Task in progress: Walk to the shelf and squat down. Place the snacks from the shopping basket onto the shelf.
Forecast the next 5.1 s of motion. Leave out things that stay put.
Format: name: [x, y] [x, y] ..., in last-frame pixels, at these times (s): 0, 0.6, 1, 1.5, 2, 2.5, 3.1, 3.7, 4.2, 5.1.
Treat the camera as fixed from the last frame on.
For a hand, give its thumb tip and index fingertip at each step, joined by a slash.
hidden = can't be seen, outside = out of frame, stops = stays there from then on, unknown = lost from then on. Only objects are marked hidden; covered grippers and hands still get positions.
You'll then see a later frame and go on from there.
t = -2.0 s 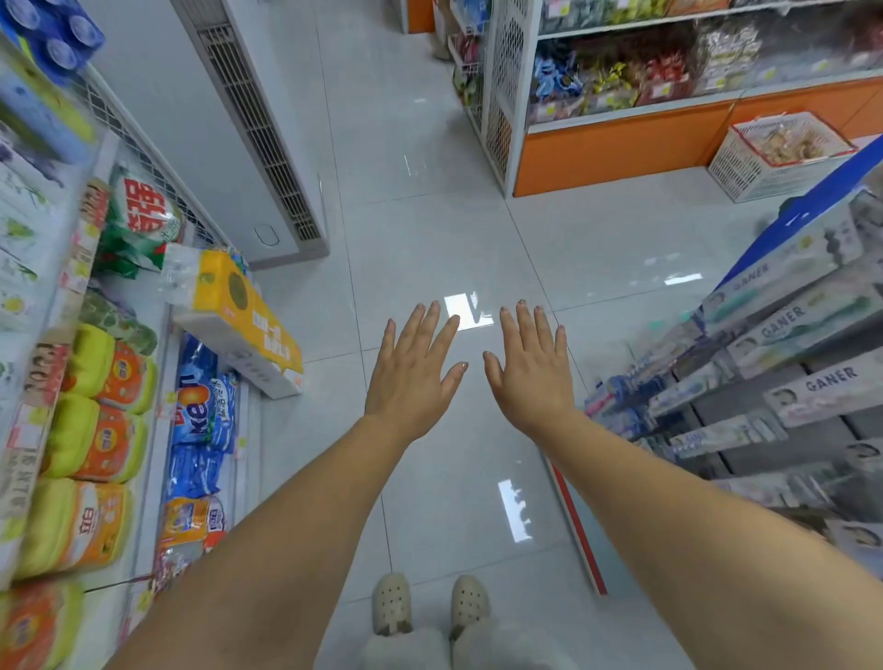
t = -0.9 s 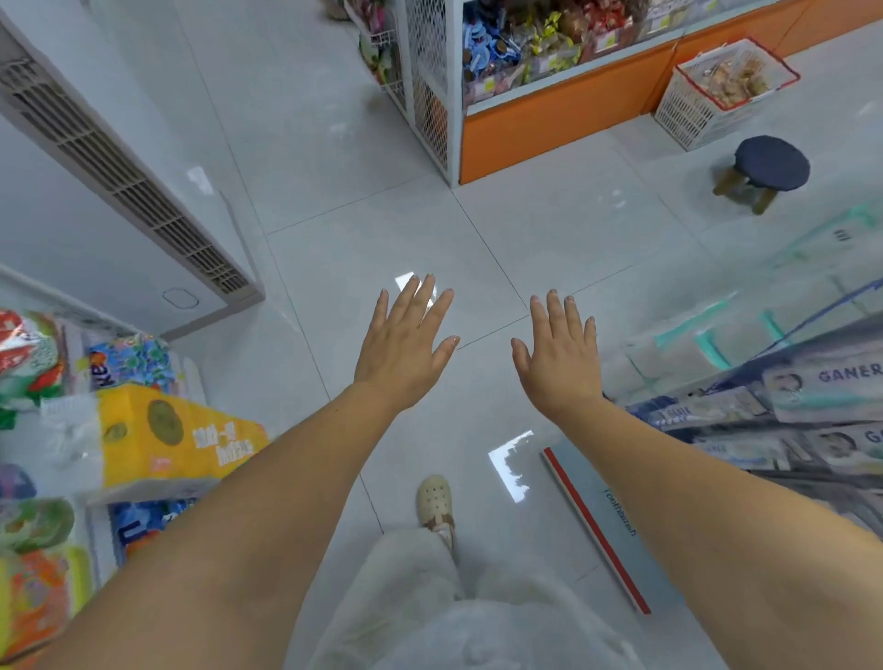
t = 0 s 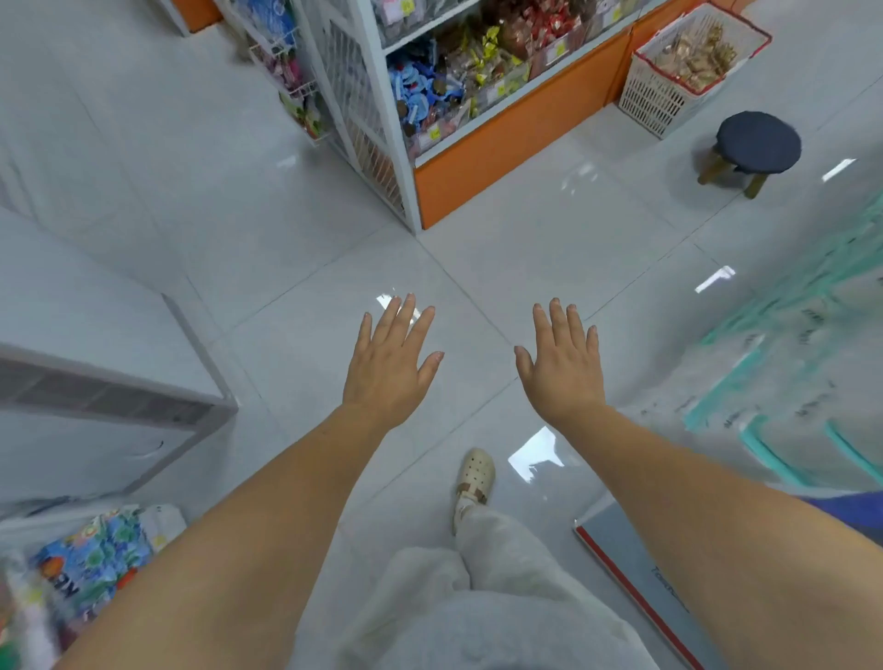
left hand: [435, 349]/[424, 304] [499, 184]/[499, 149] [533, 105]/[540, 77] [640, 34]/[650, 9] outside outside outside outside outside [690, 25]/[670, 29]
right hand: [525, 344]/[545, 305] [581, 205]/[606, 180] [606, 127]/[635, 111] [706, 66]/[736, 53] outside outside outside outside outside [708, 19]/[698, 12]

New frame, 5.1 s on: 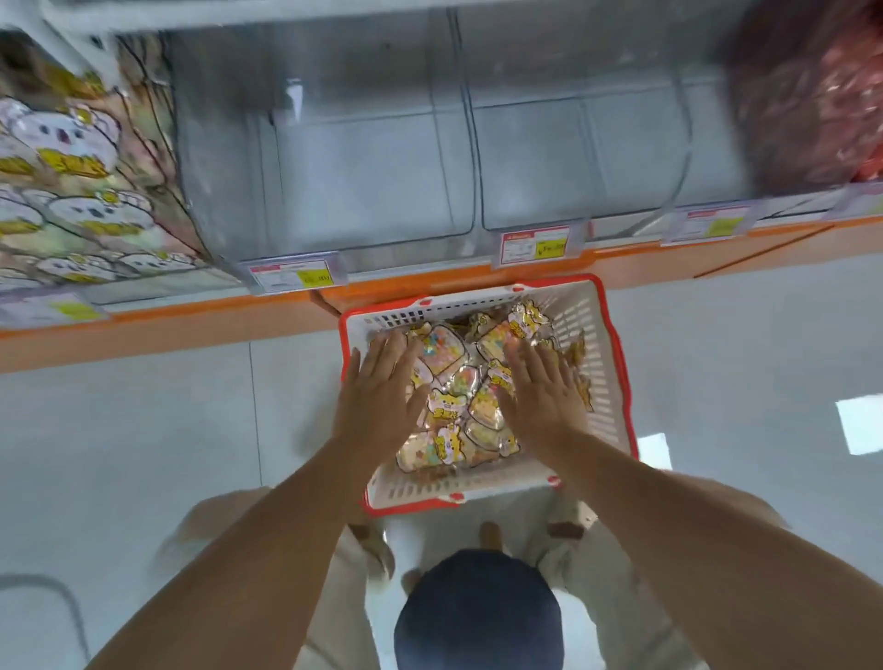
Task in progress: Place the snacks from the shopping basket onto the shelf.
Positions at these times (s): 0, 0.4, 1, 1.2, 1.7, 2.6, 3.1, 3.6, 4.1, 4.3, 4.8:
bunch of yellow cartoon candy packets: [441, 352] [441, 352] [441, 352] [441, 352] [429, 360] [427, 369] [429, 371] [428, 373] [427, 361] [457, 363] [457, 366]
left hand: [424, 380]/[412, 339] [428, 365]/[420, 327] [429, 400]/[413, 357] [416, 405]/[406, 356] [405, 381]/[412, 341] [434, 376]/[412, 352] [435, 380]/[419, 355] [435, 382]/[418, 356] [440, 370]/[420, 343] [436, 368]/[429, 341] [436, 393]/[421, 356]
right hand: [497, 379]/[507, 336] [463, 368]/[467, 333] [487, 404]/[490, 366] [469, 397]/[458, 359] [456, 378]/[431, 344] [511, 345]/[527, 345] [488, 327]/[527, 329] [504, 340]/[512, 343] [514, 353]/[517, 361] [505, 362]/[499, 370] [524, 365]/[513, 356]

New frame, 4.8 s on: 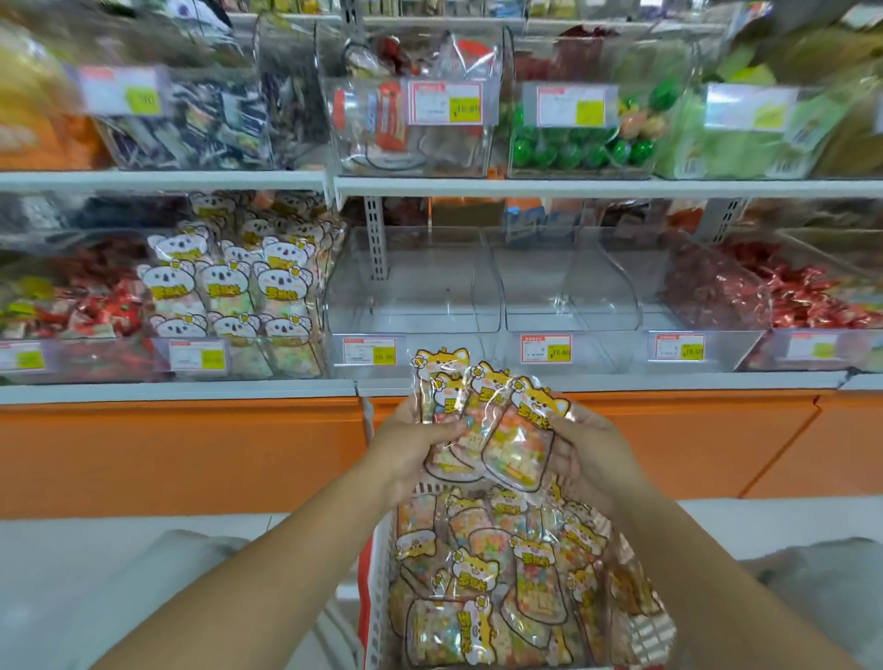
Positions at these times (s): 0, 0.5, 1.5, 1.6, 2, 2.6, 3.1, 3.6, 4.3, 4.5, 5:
bunch of yellow cartoon candy packets: [486, 421] [460, 385] [426, 266] [407, 266] [383, 283] stops
bunch of yellow cartoon candy packets: hidden hidden hidden hidden hidden hidden [533, 572] [528, 584] [487, 517] [479, 540] [453, 524]
left hand: [467, 436]/[455, 405] [449, 372]/[437, 368] [362, 264]/[349, 236] [347, 271]/[339, 241] [349, 280]/[345, 252] [375, 304]/[370, 269] [474, 507]/[475, 477] [463, 582]/[457, 550] [448, 481]/[442, 478] [486, 493]/[465, 498] [463, 516]/[453, 501]
right hand: [543, 412]/[533, 408] [481, 373]/[470, 370] [418, 252]/[417, 251] [401, 253]/[405, 249] [378, 298]/[382, 267] [393, 268]/[407, 249] [515, 513]/[507, 498] [515, 576]/[547, 528] [516, 488]/[507, 494] [483, 500]/[504, 505] [515, 600]/[535, 553]

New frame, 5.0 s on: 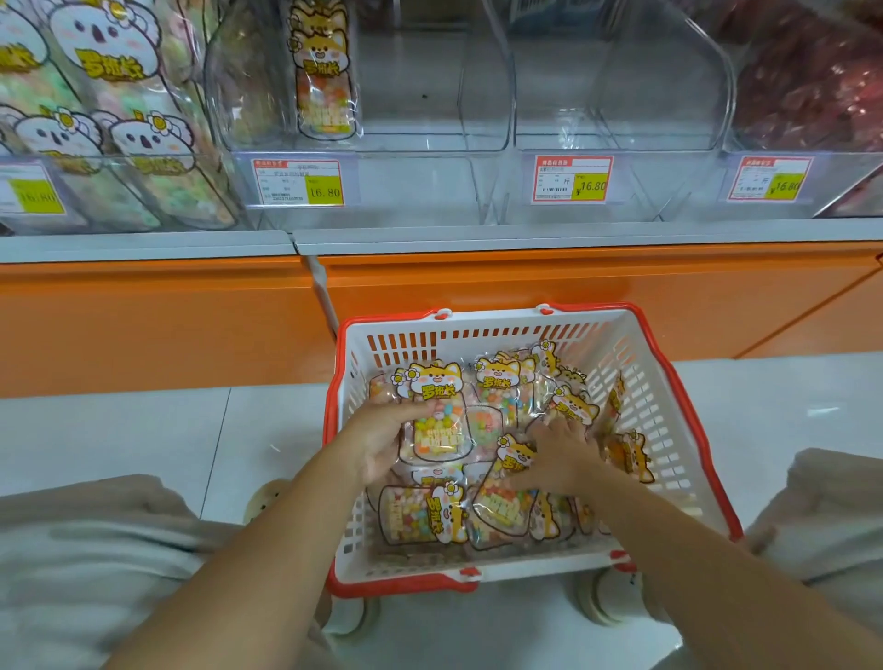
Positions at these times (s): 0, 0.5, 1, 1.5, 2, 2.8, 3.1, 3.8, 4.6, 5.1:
bunch of yellow cartoon candy packets: [435, 412] [424, 417] [462, 423] [442, 350] [337, 3] [322, 118] [318, 104] stops
bunch of yellow cartoon candy packets: hidden hidden hidden hidden hidden hidden hidden [423, 518] [423, 438] [450, 418]
left hand: [447, 403]/[435, 383] [438, 401]/[407, 382] [462, 389]/[444, 388] [459, 328]/[435, 300] [238, 37]/outside [240, 128]/[200, 32] [250, 138]/[211, 32] [431, 491]/[443, 429] [424, 421]/[416, 403] [439, 386]/[414, 402]
right hand: [503, 479]/[526, 428] [527, 381]/[527, 372] [481, 389]/[483, 381] [441, 353]/[449, 330] [323, 28]/[338, 10] [307, 124]/[383, 79] [308, 50]/[345, 1] [514, 492]/[497, 463] [541, 392]/[548, 381] [492, 386]/[499, 382]

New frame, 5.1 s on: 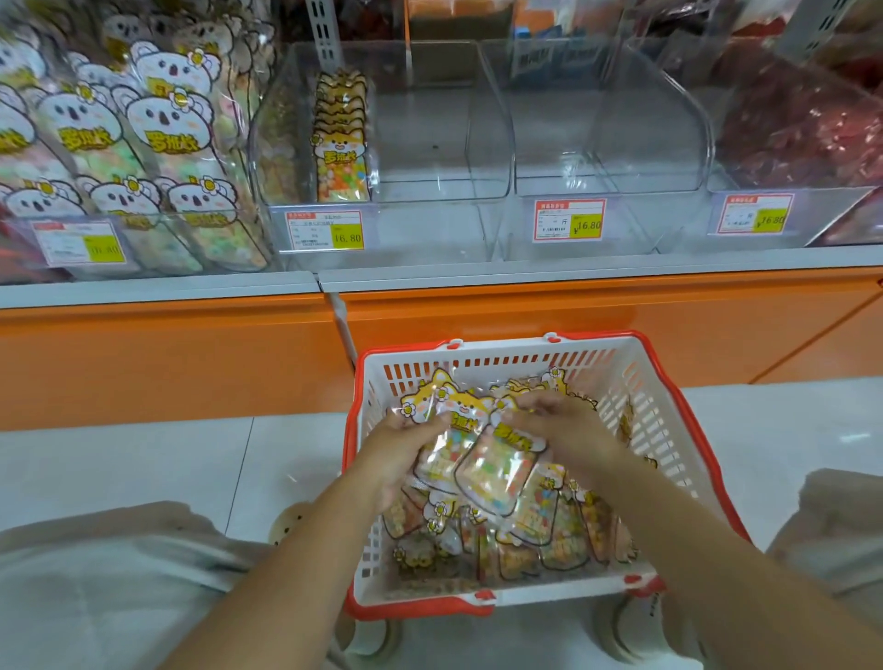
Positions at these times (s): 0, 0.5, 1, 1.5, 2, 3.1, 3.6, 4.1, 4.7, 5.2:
bunch of yellow cartoon candy packets: [462, 442] [442, 418] [471, 452] [449, 444] [479, 442] [373, 75] [340, 195] [338, 187] stops
left hand: [451, 413]/[428, 428] [430, 392]/[439, 405] [485, 456]/[436, 413] [468, 450]/[419, 406] [479, 434]/[440, 409] [270, 137]/[221, 64] [260, 186]/[246, 128] [298, 217]/[293, 150] [512, 481]/[519, 448] [539, 494]/[525, 467]
right hand: [501, 412]/[509, 408] [533, 403]/[544, 402] [531, 389]/[525, 405] [531, 465]/[541, 444] [490, 425]/[514, 411] [363, 97]/[382, 64] [318, 199]/[354, 189] [390, 146]/[400, 104] [601, 477]/[570, 454] [592, 489]/[592, 478]

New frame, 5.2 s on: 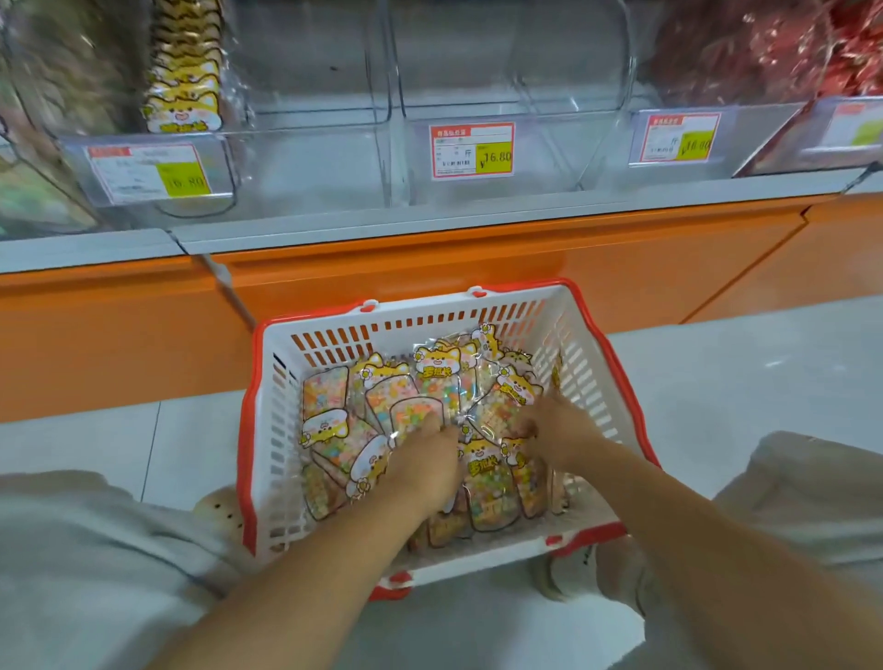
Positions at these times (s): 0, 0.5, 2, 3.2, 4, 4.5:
bunch of yellow cartoon candy packets: [487, 483] [480, 461] [386, 414] [383, 408] [363, 415] [379, 414]
left hand: [466, 458]/[455, 431] [473, 413]/[471, 417] [396, 393]/[392, 394] [370, 392]/[377, 399] [361, 402]/[358, 394] [367, 400]/[386, 405]
right hand: [522, 447]/[522, 435] [503, 430]/[496, 424] [408, 381]/[408, 382] [427, 423]/[405, 418] [456, 378]/[465, 380] [444, 394]/[454, 384]

